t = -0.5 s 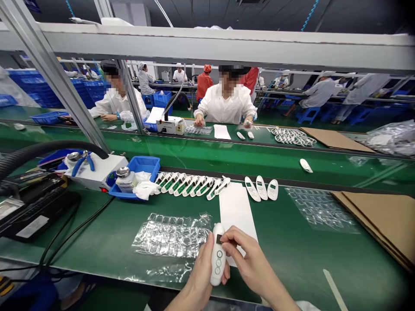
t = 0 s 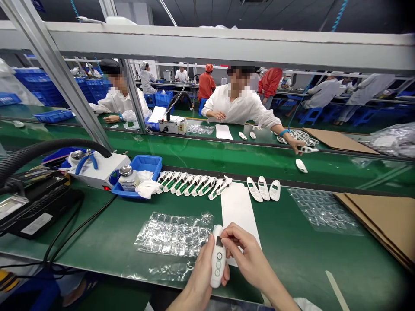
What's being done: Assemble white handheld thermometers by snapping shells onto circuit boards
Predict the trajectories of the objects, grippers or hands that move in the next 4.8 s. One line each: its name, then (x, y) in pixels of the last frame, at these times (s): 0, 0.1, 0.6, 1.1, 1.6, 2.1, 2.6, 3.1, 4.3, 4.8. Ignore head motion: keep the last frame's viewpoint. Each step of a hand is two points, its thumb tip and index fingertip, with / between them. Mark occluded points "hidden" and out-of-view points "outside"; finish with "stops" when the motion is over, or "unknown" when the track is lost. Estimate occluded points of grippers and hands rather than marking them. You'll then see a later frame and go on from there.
white handheld thermometer: (218, 257) (218, 257) (218, 257) (213, 260) (228, 185) (233, 151) stops
thermometer body with circuit board: (224, 186) (224, 186) (224, 186) (224, 186) (224, 186) (227, 185) (231, 185) (178, 205) (155, 252) (138, 251)
white thermometer front shell: (254, 189) (254, 189) (254, 189) (254, 189) (254, 189) (254, 189) (254, 189) (254, 189) (236, 197) (149, 253)
left hand: (212, 231)/(227, 256) (212, 232)/(228, 256) (211, 233)/(227, 255) (211, 235)/(224, 258) (206, 221)/(206, 209) (230, 188)/(230, 182) (231, 187)/(230, 190) (182, 210)/(180, 212) (168, 243)/(168, 250) (150, 249)/(151, 241)
right hand: (223, 236)/(223, 245) (223, 235)/(222, 244) (222, 236)/(223, 246) (221, 238)/(219, 233) (241, 180)/(238, 182) (248, 173)/(247, 172) (245, 192)/(245, 185) (206, 206)/(208, 211) (232, 188)/(228, 180) (185, 214)/(186, 219)

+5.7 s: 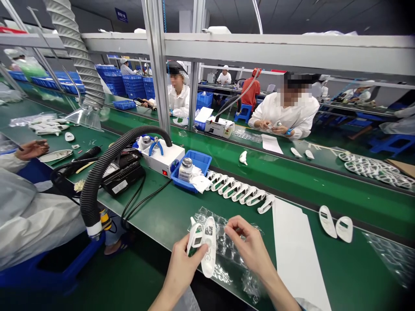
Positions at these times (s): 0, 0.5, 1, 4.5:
thermometer body with circuit board: (194, 238) (198, 241) (192, 245) (215, 295)
white thermometer front shell: (209, 246) (213, 250) (205, 257) hidden
left hand: (208, 243)/(206, 240) (213, 246)/(210, 244) (207, 250)/(206, 245) (225, 292)/(223, 283)
right hand: (227, 224)/(229, 233) (220, 227)/(221, 237) (207, 239)/(215, 239) unknown

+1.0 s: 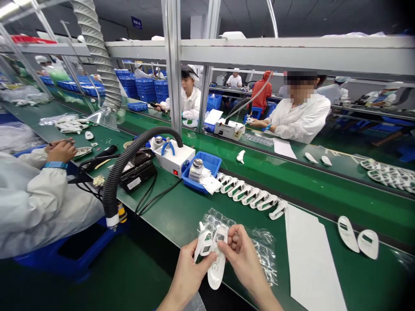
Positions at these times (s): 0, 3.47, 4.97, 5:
thermometer body with circuit board: (203, 244) (224, 294) outside (308, 308)
white thermometer front shell: (218, 257) hidden outside outside
left hand: (219, 251)/(216, 246) (238, 295)/(234, 286) outside/(304, 307) outside/(307, 303)

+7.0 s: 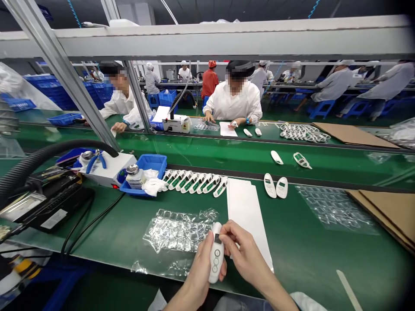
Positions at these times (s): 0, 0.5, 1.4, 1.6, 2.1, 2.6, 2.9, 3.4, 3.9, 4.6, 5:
thermometer body with circuit board: (216, 254) (216, 253) (228, 172) (194, 145) stops
thermometer body with circuit board: (302, 160) (302, 160) (302, 160) (302, 160) (265, 149) (221, 160) (194, 251) outside outside outside outside
white thermometer front shell: (276, 157) (276, 157) (276, 157) (276, 157) (247, 144) (221, 170) (203, 294) outside outside outside outside
left hand: (210, 228)/(226, 253) (209, 230)/(223, 259) (194, 214)/(197, 208) (195, 214)/(201, 213) unknown
right hand: (221, 233)/(222, 242) (220, 235)/(221, 244) (236, 166)/(236, 166) (239, 157)/(240, 155) (258, 155)/(260, 155) (238, 180)/(238, 185) (221, 258)/(219, 268) (217, 303)/outside (199, 295)/(199, 303) outside (183, 236)/(190, 243)

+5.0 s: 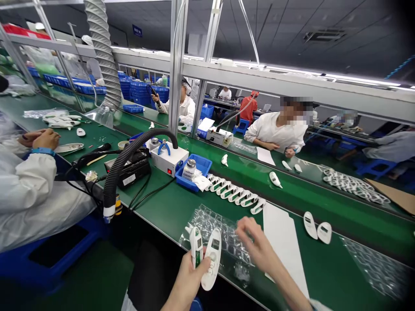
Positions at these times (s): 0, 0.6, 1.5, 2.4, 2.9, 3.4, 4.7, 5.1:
thermometer body with circuit board: (196, 247) (187, 219) (194, 229) (196, 237) (167, 250) (91, 252) (128, 281) (152, 279)
white thermometer front shell: (211, 259) (200, 228) (207, 238) (209, 248) (186, 253) (123, 243) (166, 290) (170, 286)
left hand: (212, 254)/(208, 248) (200, 227)/(198, 221) (204, 237)/(204, 229) (204, 246)/(204, 234) (184, 258)/(180, 244) (93, 236)/(114, 238) (132, 261)/(146, 257) (173, 279)/(168, 278)
right hand: (238, 231)/(240, 241) (224, 214)/(225, 220) (218, 222)/(219, 229) (212, 233)/(217, 235) (186, 248)/(184, 250) (131, 228)/(129, 239) (178, 277)/(164, 283) (180, 275)/(167, 279)

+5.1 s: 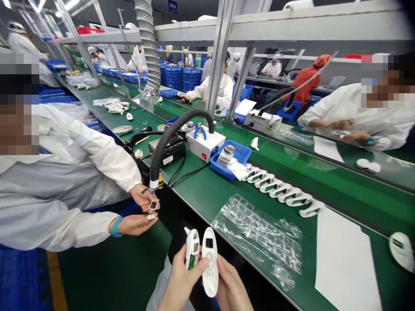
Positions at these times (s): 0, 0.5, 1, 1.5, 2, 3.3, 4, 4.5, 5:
thermometer body with circuit board: (193, 250) (198, 228) (188, 217) (188, 222) (191, 232) (187, 233) (201, 223) (223, 228) (221, 231)
white thermometer front shell: (209, 262) (213, 237) (202, 224) (202, 230) (204, 252) (201, 244) (216, 236) (247, 249) (226, 238)
white wiping cloth: (239, 170) (237, 169) (241, 154) (232, 156) (207, 221) (248, 199) (247, 171) stops
left hand: (210, 255)/(203, 252) (216, 231)/(211, 231) (204, 218)/(202, 218) (201, 222)/(199, 223) (205, 236)/(204, 230) (203, 236)/(199, 241) (219, 228)/(214, 231) (232, 230)/(232, 228) (227, 228)/(229, 222)
right hand: (218, 255)/(203, 253) (243, 173)/(241, 171) (248, 145)/(245, 146) (231, 149)/(230, 151) (218, 239)/(204, 244) (262, 195)/(259, 189) (248, 213)/(243, 210) (257, 252)/(238, 237) (220, 245)/(219, 228)

